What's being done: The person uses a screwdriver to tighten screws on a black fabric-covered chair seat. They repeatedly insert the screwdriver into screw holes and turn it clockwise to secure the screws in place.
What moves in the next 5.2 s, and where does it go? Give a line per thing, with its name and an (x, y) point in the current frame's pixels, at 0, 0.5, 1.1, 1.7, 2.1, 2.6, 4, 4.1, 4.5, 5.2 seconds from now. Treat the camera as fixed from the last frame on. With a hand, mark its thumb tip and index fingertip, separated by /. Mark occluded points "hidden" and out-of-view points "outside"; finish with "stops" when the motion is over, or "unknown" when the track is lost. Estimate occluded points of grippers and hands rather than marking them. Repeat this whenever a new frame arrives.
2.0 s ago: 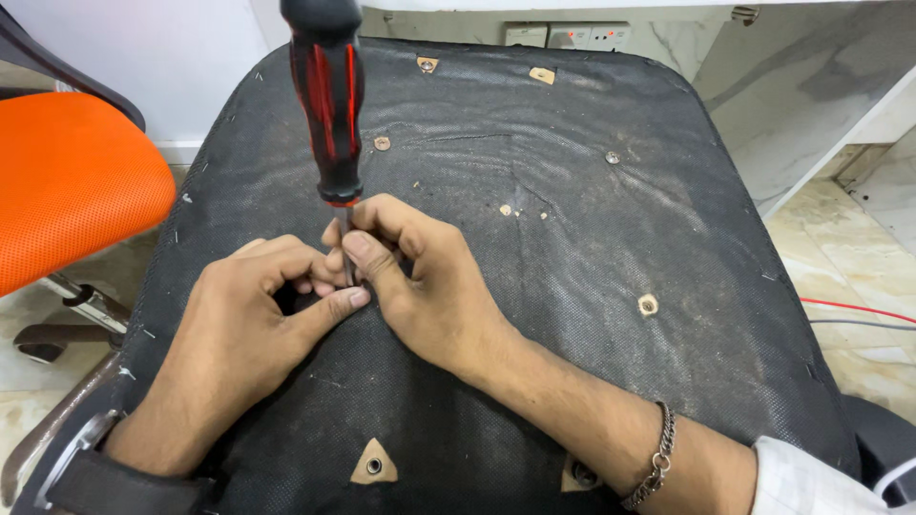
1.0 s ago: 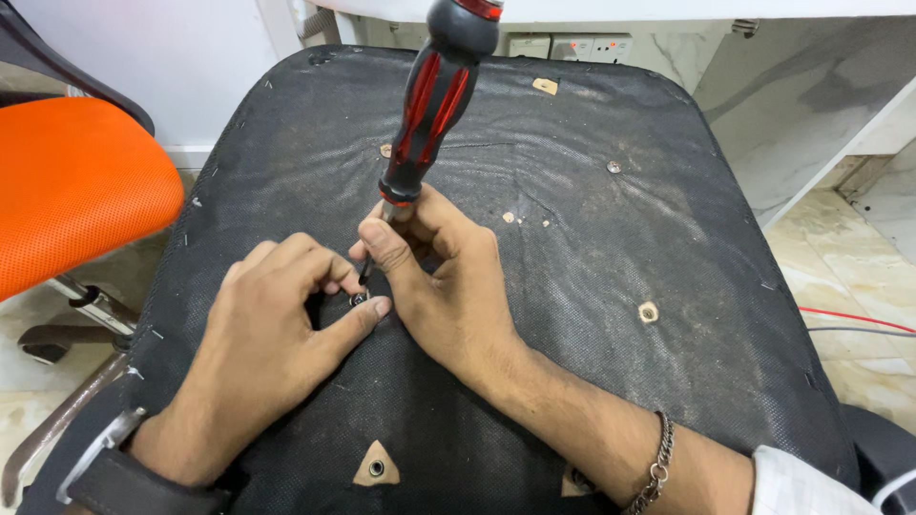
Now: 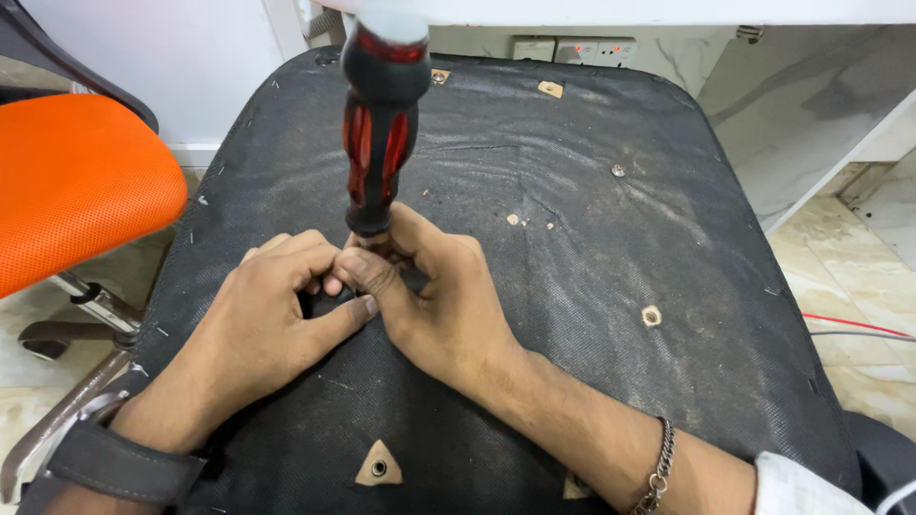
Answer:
red and black screwdriver: (376, 164) (353, 175) (381, 156) (402, 179) (424, 169) (409, 167) (348, 195) (312, 208) (254, 229) (299, 198)
left hand: (366, 309)/(333, 293) (361, 307)/(325, 294) (370, 310)/(333, 300) (364, 308)/(351, 281) (374, 296)/(349, 286) (401, 323)/(356, 292) (378, 344)/(354, 304) (379, 337)/(337, 313) (393, 306)/(350, 295) (383, 303)/(351, 288)
right hand: (346, 254)/(347, 243) (335, 272)/(334, 249) (352, 252)/(351, 235) (338, 264)/(360, 250) (353, 245)/(369, 243) (353, 256)/(373, 251) (343, 284)/(369, 277) (339, 292)/(364, 282) (328, 294)/(347, 288) (329, 291)/(366, 286)

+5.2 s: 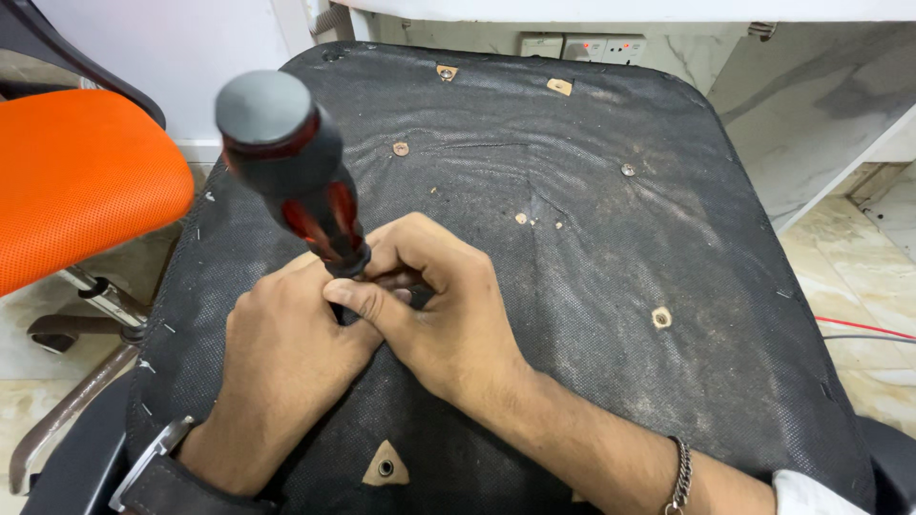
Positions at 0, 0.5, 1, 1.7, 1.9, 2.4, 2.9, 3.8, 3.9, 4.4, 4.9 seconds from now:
red and black screwdriver: (305, 196) (284, 171) (264, 196) (355, 182) (302, 211) (390, 175) (361, 174) (317, 157) (292, 163) (383, 152) (280, 199)
left hand: (390, 302)/(357, 286) (380, 301)/(357, 291) (375, 302)/(350, 304) (373, 313)/(359, 293) (368, 324)/(340, 320) (378, 341)/(371, 296) (383, 310)/(358, 281) (380, 295)/(361, 280) (376, 300)/(356, 290) (385, 309)/(350, 292) (386, 310)/(350, 300)
right hand: (336, 291)/(373, 287) (348, 280)/(354, 282) (337, 289)/(362, 282) (351, 284)/(385, 279) (348, 294)/(384, 292) (359, 278)/(393, 271) (362, 280)/(370, 278) (345, 277)/(359, 265) (342, 280)/(359, 263) (369, 276)/(363, 273) (334, 295)/(363, 287)

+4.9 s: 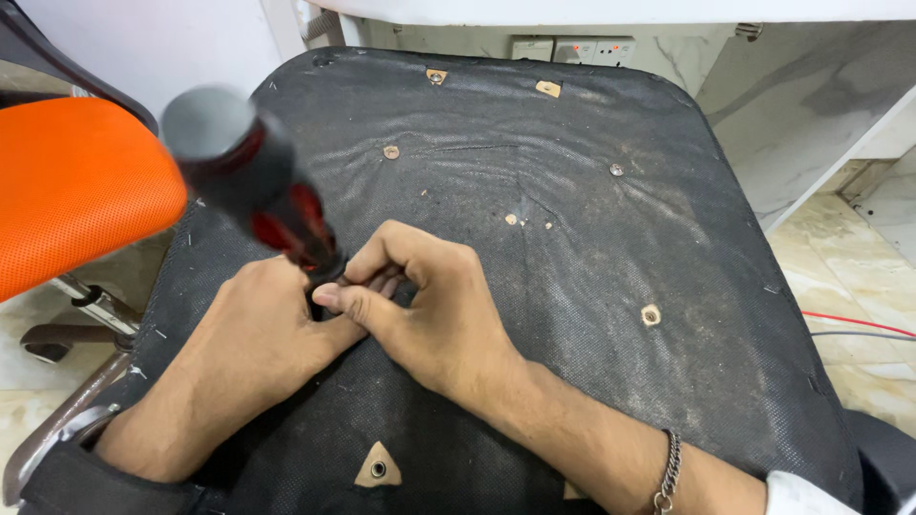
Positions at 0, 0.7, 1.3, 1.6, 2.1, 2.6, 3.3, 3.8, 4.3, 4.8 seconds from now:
red and black screwdriver: (269, 200) (215, 252) (279, 218) (288, 232) (247, 226) (306, 168) (259, 228) (227, 237) (235, 216) (215, 230)
left hand: (377, 310)/(342, 302) (371, 312)/(344, 306) (361, 304)/(339, 307) (373, 303)/(331, 317) (364, 307)/(333, 313) (369, 301)/(343, 298) (363, 310)/(341, 311) (372, 308)/(350, 298) (376, 309)/(342, 307) (366, 306)/(350, 297)
right hand: (325, 295)/(353, 287) (332, 306)/(342, 288) (338, 294)/(353, 285) (345, 294)/(344, 290) (331, 297)/(345, 285) (337, 282)/(340, 275) (330, 298)/(335, 298) (331, 302)/(351, 295) stops

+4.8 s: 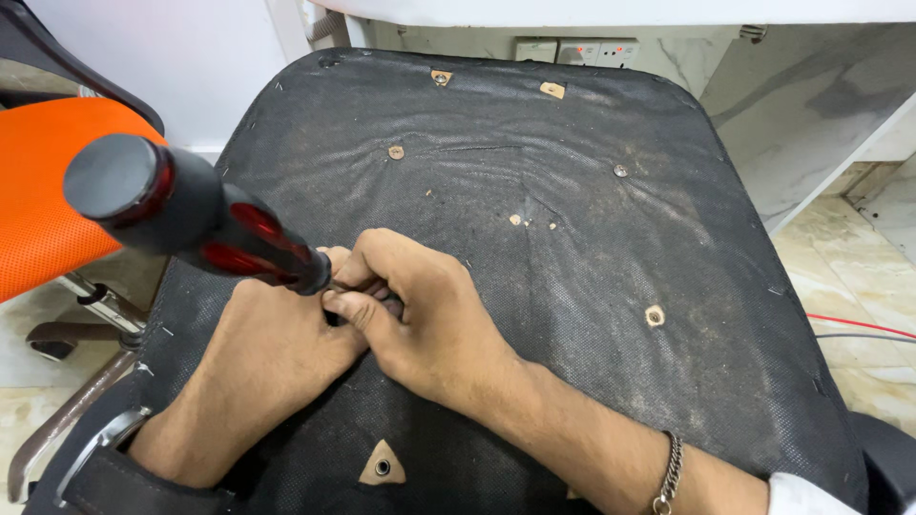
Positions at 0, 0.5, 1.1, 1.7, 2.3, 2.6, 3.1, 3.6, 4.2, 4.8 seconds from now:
red and black screwdriver: (219, 229) (246, 221) (261, 222) (351, 193) (372, 197) (357, 222) (357, 203) (324, 233) (258, 234) (332, 190)
left hand: (369, 306)/(353, 296) (389, 311)/(352, 306) (379, 314)/(351, 304) (384, 309)/(352, 297) (390, 313)/(362, 280) (388, 327)/(357, 289) (395, 340)/(354, 314) (392, 333)/(369, 299) (369, 339)/(354, 309) (364, 330)/(353, 272)
right hand: (331, 301)/(353, 295) (335, 295)/(350, 278) (343, 290)/(332, 270) (333, 283)/(358, 277) (346, 280)/(363, 268) (343, 290)/(362, 276) (347, 287)/(381, 282) (341, 294)/(370, 289) (341, 300)/(350, 285) (346, 286)/(370, 281)

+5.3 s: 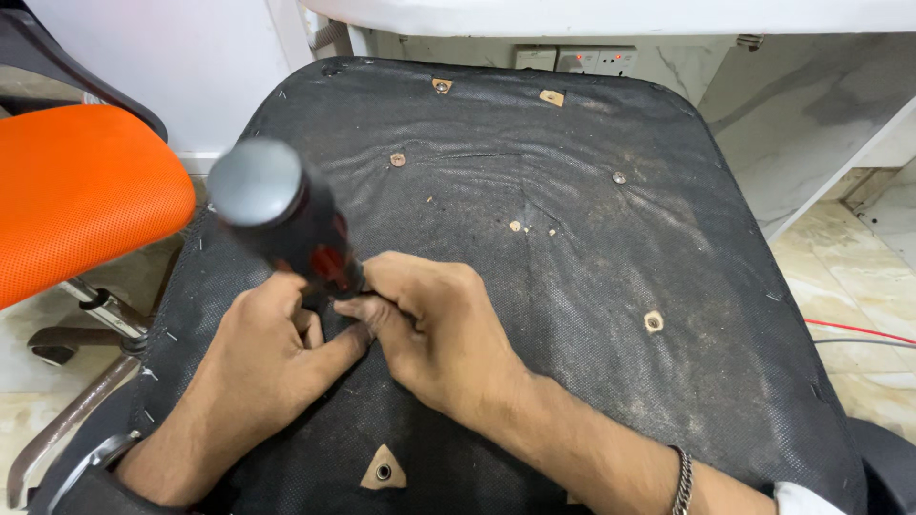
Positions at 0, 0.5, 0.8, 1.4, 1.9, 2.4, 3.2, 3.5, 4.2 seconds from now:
red and black screwdriver: (298, 229) (229, 264) (301, 181) (268, 236) (259, 198) (209, 257) (332, 174) (304, 188) (408, 163)
left hand: (364, 334)/(355, 295) (370, 328)/(355, 287) (364, 330)/(360, 265) (365, 330)/(361, 305) (369, 327)/(346, 298) (364, 324)/(355, 290) (363, 325)/(353, 279) (364, 325)/(364, 258) (371, 331)/(373, 280)
right hand: (349, 305)/(351, 300) (342, 307)/(354, 300) (350, 287)/(357, 282) (338, 308)/(357, 297) (338, 298)/(341, 290) (330, 316)/(348, 300) (348, 287)/(346, 277) (337, 296)/(355, 256) (359, 270)/(367, 257)

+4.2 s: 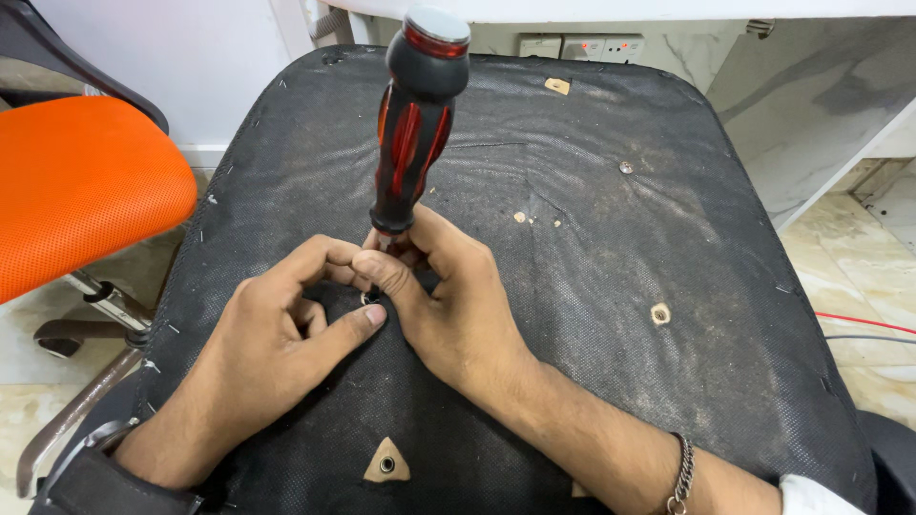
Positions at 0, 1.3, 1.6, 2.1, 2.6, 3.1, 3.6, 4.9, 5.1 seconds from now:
red and black screwdriver: (409, 152) (457, 202) (451, 201) (340, 218) (273, 222) (462, 174) (497, 180) (511, 184) (503, 179)
left hand: (373, 322)/(374, 271) (370, 312)/(374, 273) (373, 310)/(370, 277) (361, 308)/(368, 284) (369, 310)/(360, 306) (384, 301)/(379, 285) (386, 297)/(379, 281) (380, 300)/(381, 281) (378, 300)/(376, 281)
right hand: (360, 261)/(368, 247) (381, 257)/(396, 280) (375, 264)/(392, 281) (334, 300)/(384, 287) (341, 291)/(347, 259) (400, 231)/(403, 204) (446, 202)/(468, 184) (444, 199)/(454, 196) (444, 200)/(445, 205)

